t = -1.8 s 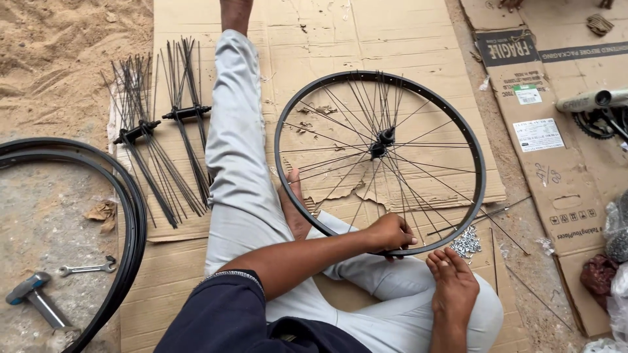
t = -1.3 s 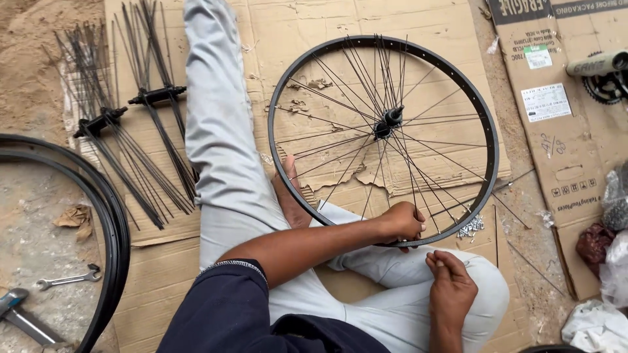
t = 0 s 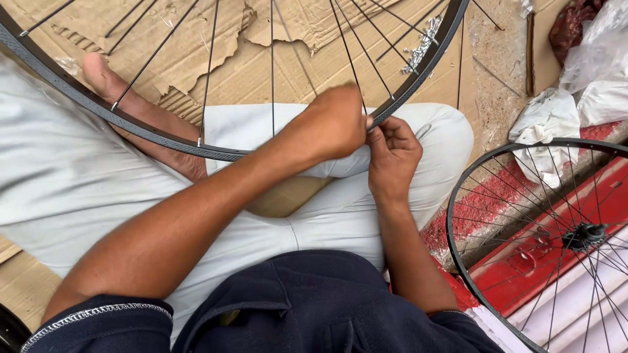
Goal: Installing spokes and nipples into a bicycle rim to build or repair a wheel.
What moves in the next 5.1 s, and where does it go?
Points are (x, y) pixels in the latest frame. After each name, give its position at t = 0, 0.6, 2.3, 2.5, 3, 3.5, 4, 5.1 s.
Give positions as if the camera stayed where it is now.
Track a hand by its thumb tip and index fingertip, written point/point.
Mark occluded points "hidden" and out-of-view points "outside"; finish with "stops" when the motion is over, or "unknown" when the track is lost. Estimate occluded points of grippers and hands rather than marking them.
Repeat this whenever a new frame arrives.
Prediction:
partly laced black bicycle wheel: (245, 54) outside outside outside outside outside (250, 2) (253, 33)
left hand: (368, 123)/(357, 113) (360, 123)/(353, 116) (343, 124)/(333, 120) (346, 128)/(333, 130) (354, 149)/(335, 133) (190, 143)/(203, 136) (298, 61)/(290, 48) (324, 93)/(326, 90)
right hand: (372, 126)/(375, 121) (364, 145)/(365, 138) unknown

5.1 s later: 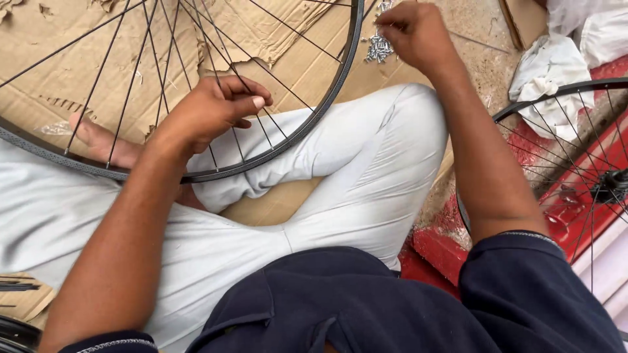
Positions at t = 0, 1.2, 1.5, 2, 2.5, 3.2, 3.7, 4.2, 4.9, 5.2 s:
partly laced black bicycle wheel: (172, 54) (210, 87) (209, 87) (209, 89) (191, 40) (183, 18) (199, 18) (181, 60) (182, 65) (193, 65)
left hand: (263, 101)/(267, 98) (292, 95)/(295, 97) (293, 97)/(296, 98) (295, 101)/(297, 98) (303, 115)/(294, 96) (312, 116)/(301, 94) (309, 120)/(300, 100) (310, 111)/(297, 92) (311, 118)/(299, 98) (316, 116)/(298, 97)
right hand: (389, 20)/(385, 12) (326, 129)/(330, 123) (323, 131)/(331, 127) (322, 127)/(333, 122) (335, 105)/(341, 98) outside unknown

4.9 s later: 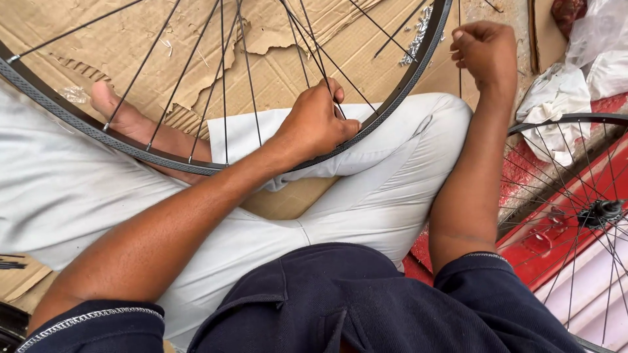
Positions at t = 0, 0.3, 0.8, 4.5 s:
partly laced black bicycle wheel: (226, 59) (230, 58) (224, 59) (252, 73)
left hand: (350, 129)/(340, 106) (355, 127)/(338, 105) (352, 129)/(339, 105) (322, 131)/(309, 131)
right hand: (454, 35)/(452, 36) (454, 14)/(450, 6) (429, 22)/(435, 6) (488, 10)/(484, 6)

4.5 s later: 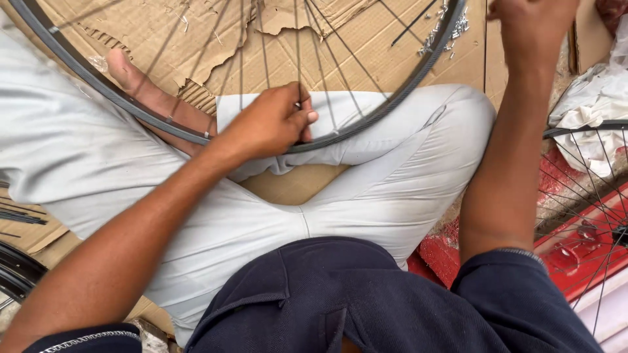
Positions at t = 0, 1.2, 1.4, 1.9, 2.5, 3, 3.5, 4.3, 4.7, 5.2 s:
partly laced black bicycle wheel: (250, 54) (266, 53) (266, 50) (264, 47) (260, 46) (254, 46) (250, 41) outside outside outside
left hand: (319, 117)/(307, 117) (346, 87)/(339, 86) (346, 87)/(338, 85) (348, 87)/(341, 87) (336, 101)/(332, 96) (338, 112)/(330, 105) (341, 112)/(326, 108) (291, 105)/(295, 96) (140, 73)/(154, 65) outside
right hand: outside (352, 131)/(360, 130) (352, 129)/(359, 129) (346, 125)/(351, 123) (342, 127)/(345, 121) (341, 125)/(344, 118) (338, 124)/(339, 120) (360, 89)/(363, 49) (227, 106)/(226, 96) outside

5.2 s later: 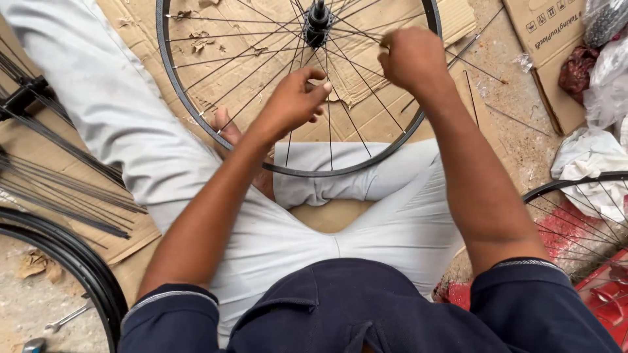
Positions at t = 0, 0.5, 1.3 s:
partly laced black bicycle wheel: (304, 47) (303, 53) (298, 71)
left hand: (326, 85)/(322, 79) (329, 99)/(336, 93) (339, 124)/(343, 119)
right hand: (370, 58)/(378, 38) (345, 19)/(344, 25) (480, 82)/(477, 76)

